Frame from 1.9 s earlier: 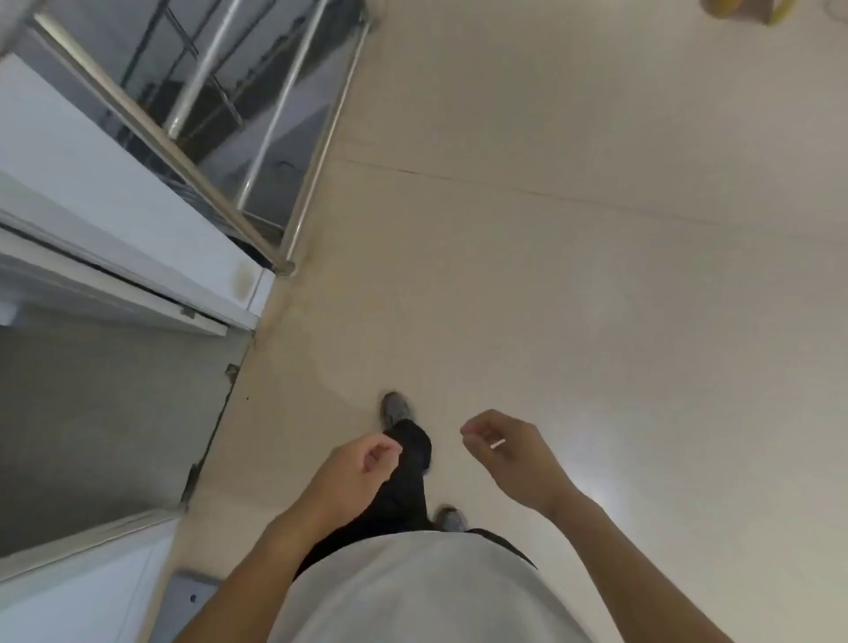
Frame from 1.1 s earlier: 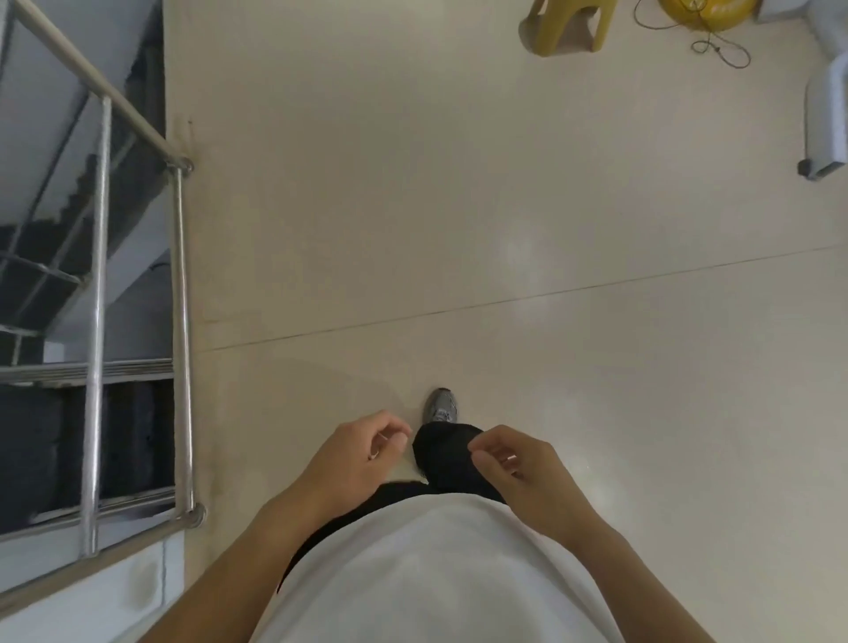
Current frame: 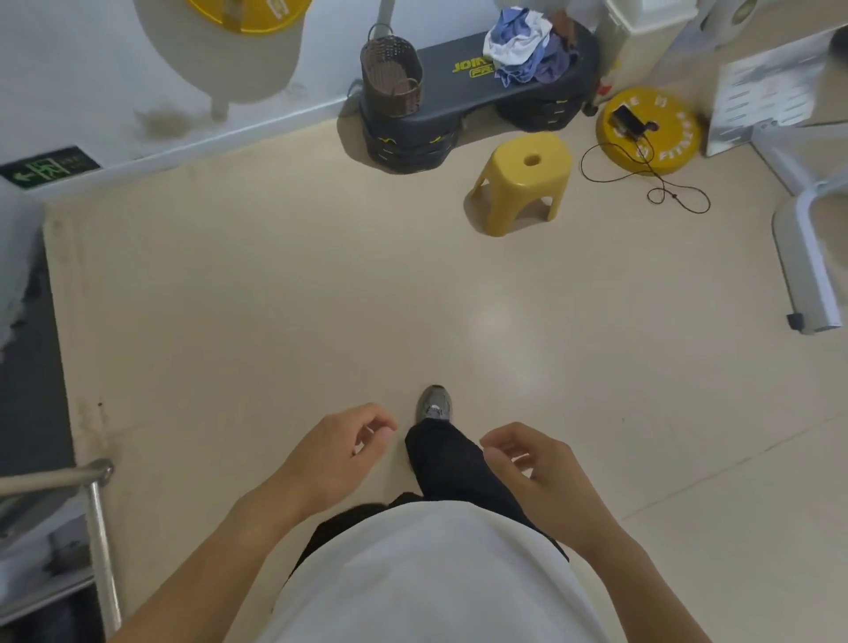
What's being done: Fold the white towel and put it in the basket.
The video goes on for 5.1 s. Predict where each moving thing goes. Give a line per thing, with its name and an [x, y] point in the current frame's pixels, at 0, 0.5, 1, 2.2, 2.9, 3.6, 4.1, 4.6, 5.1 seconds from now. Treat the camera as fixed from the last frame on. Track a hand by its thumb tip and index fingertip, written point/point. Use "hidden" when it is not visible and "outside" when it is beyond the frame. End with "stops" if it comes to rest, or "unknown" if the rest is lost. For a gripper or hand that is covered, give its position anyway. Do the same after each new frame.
white towel: [510, 48] [510, 48] [510, 48] [510, 48] [520, 49] [518, 45] [488, 34] [474, 73] [472, 84]
blue towel: [513, 32] [513, 32] [513, 32] [513, 32] [513, 32] [513, 32] [513, 32] [512, 49] [523, 20]
left hand: [388, 432]/[399, 434] [394, 159]/[403, 161] outside outside [524, 29]/[515, 30] [518, 34]/[516, 37] [479, 14]/[479, 17] [478, 61]/[474, 59] [474, 71]/[467, 68]
right hand: [492, 453]/[480, 453] [471, 132]/[465, 128] outside outside [537, 27]/[534, 23] [527, 16]/[529, 20] [507, 2]/[507, 4] [516, 51]/[503, 37] [525, 26]/[530, 15]

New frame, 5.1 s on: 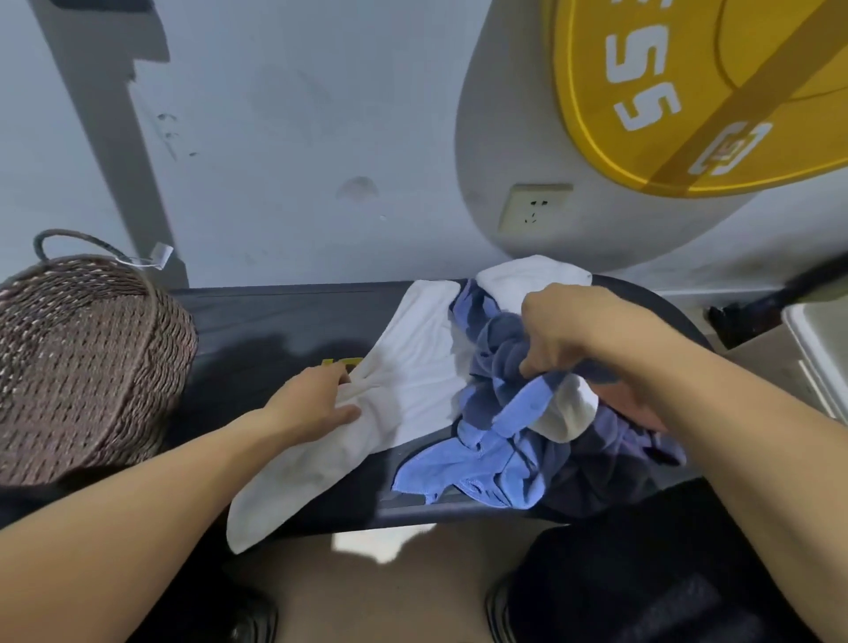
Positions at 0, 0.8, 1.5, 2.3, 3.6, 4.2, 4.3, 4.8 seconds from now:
white towel: [371, 404] [316, 414] [321, 389] [359, 393] [334, 420] [337, 393] [339, 397] [340, 407]
blue towel: [497, 411] [461, 457] stops
left hand: [359, 407]/[347, 387] [273, 429]/[260, 422] [253, 301]/[250, 310] [240, 389]/[250, 362] [296, 432]/[267, 427] [257, 338]/[255, 335] [270, 341]/[251, 318] [307, 443]/[278, 423]
right hand: [524, 364]/[546, 344] [395, 365]/[425, 332] [404, 320]/[401, 328] [477, 333]/[482, 347] [431, 388]/[460, 373] [425, 316]/[434, 305] [436, 317]/[447, 299] [380, 422]/[390, 381]

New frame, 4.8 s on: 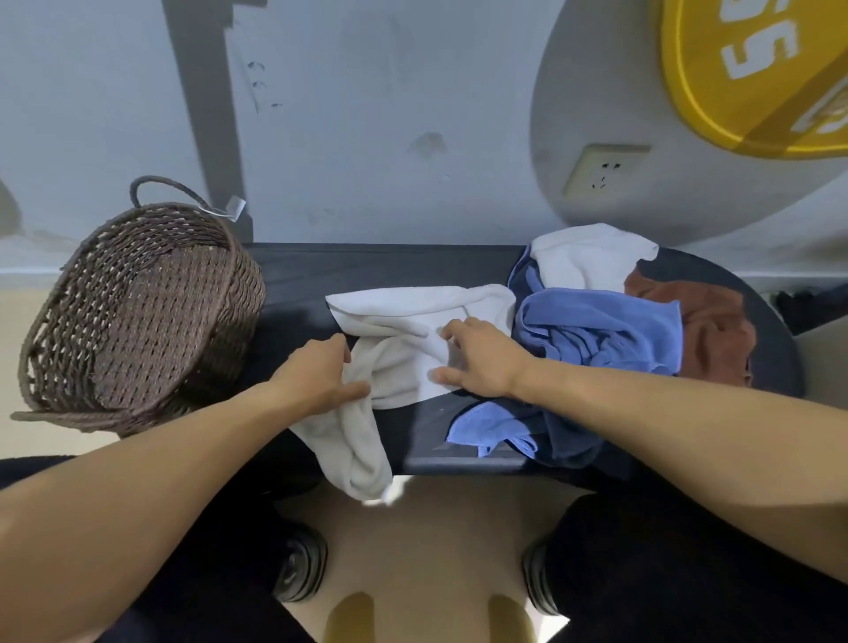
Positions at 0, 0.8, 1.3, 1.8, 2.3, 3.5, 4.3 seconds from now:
white towel: [398, 361] [386, 378] [371, 359] [386, 349] [384, 337] [386, 339] [397, 339]
left hand: [368, 390]/[341, 370] [339, 406]/[325, 406] [303, 391]/[289, 408] [395, 389]/[383, 373] [370, 382]/[352, 370] [378, 401]/[367, 383] [383, 371]/[380, 373]
right hand: [437, 376]/[446, 339] [367, 317]/[375, 308] [395, 269]/[392, 252] [473, 317]/[484, 309] [467, 279]/[460, 262] [392, 399]/[387, 383] [397, 422]/[405, 407]

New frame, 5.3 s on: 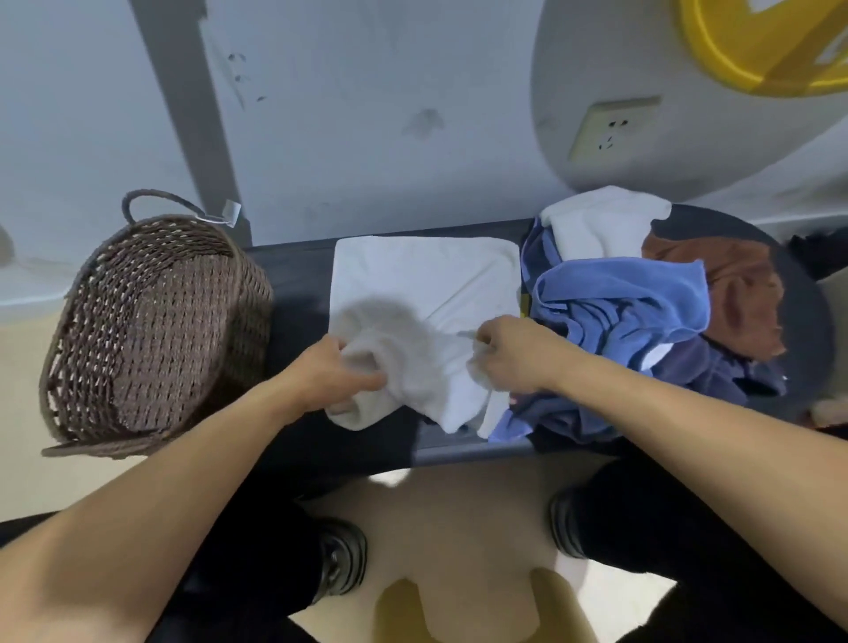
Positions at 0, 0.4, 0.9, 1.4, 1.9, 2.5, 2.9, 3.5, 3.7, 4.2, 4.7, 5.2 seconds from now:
white towel: [421, 325] [423, 317] [415, 313] [418, 306] [417, 313] [419, 316] [428, 320] [424, 363] [419, 369] [421, 366] [422, 375] [420, 380]
left hand: [385, 380]/[373, 368] [350, 332]/[346, 338] [370, 315]/[349, 337] [328, 272]/[340, 258] [348, 290]/[330, 269] [361, 381]/[330, 388] [366, 342]/[330, 362] [354, 426]/[336, 432] [361, 420]/[336, 439] [363, 424]/[348, 434] [351, 436]/[343, 453] [341, 437]/[337, 447]
right hand: [476, 355]/[486, 363] [501, 266]/[504, 280] [436, 314]/[484, 282] [493, 246]/[507, 227] [487, 270]/[504, 240] [477, 375]/[499, 359] [500, 310]/[530, 316] [482, 353]/[491, 350] [414, 319]/[413, 305] [388, 306]/[391, 308] [383, 337]/[400, 327] [348, 296]/[357, 291]

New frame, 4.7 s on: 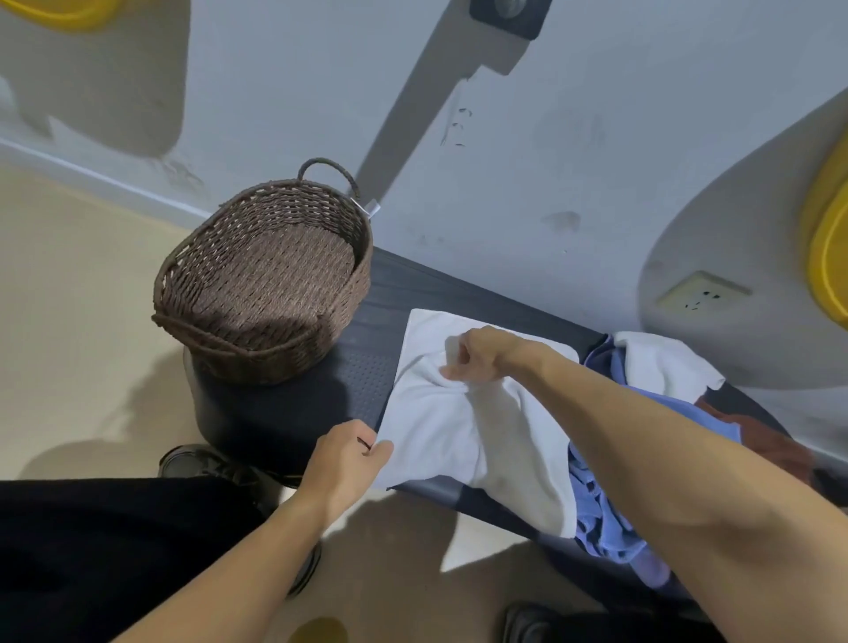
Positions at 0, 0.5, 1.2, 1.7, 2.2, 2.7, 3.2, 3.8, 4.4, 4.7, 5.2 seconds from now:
white towel: [470, 418] [470, 421] [462, 422] [454, 393] [446, 394] [461, 391] [472, 390] [475, 388] [472, 408] [474, 414] [452, 408]
left hand: [385, 441]/[369, 453] [377, 437]/[369, 444] [371, 448]/[352, 444] [347, 419]/[342, 434] [345, 412]/[331, 438] [459, 425]/[443, 412] [423, 428]/[417, 424] [423, 457]/[421, 443] [397, 481]/[414, 463] [424, 424]/[415, 410] [435, 332]/[433, 337]
right hand: [447, 369]/[466, 367] [436, 321]/[447, 320] [429, 318]/[425, 318] [423, 289]/[431, 293] [421, 257]/[430, 257] [527, 522]/[556, 523] [547, 432]/[554, 448] [534, 450]/[570, 459] [532, 494]/[551, 520] [542, 472]/[557, 490] [537, 379]/[550, 368]

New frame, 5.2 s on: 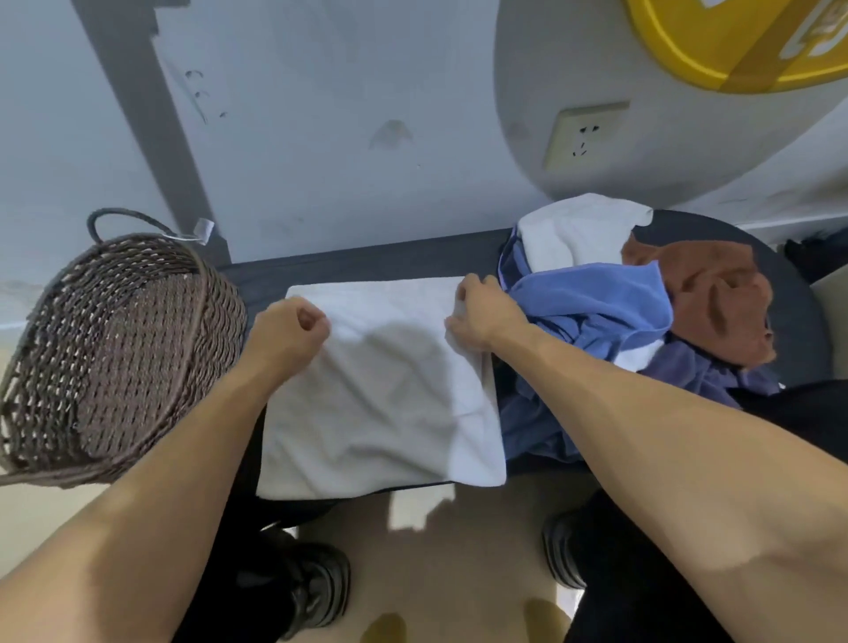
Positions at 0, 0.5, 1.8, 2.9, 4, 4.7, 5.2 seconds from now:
white towel: [380, 387] [386, 394] [382, 385] [379, 372] [365, 372] [374, 374] [373, 379]
left hand: [323, 324]/[322, 330] [322, 296]/[317, 293] [283, 289]/[291, 282] [276, 276]/[263, 288] [285, 466]/[267, 479] [271, 475]/[260, 465] [379, 455]/[378, 420]
right hand: [453, 313]/[466, 293] [465, 268]/[474, 269] [450, 280]/[456, 276] [461, 242]/[467, 272] [453, 421]/[484, 416] [509, 435]/[507, 421] [483, 451]/[495, 402]

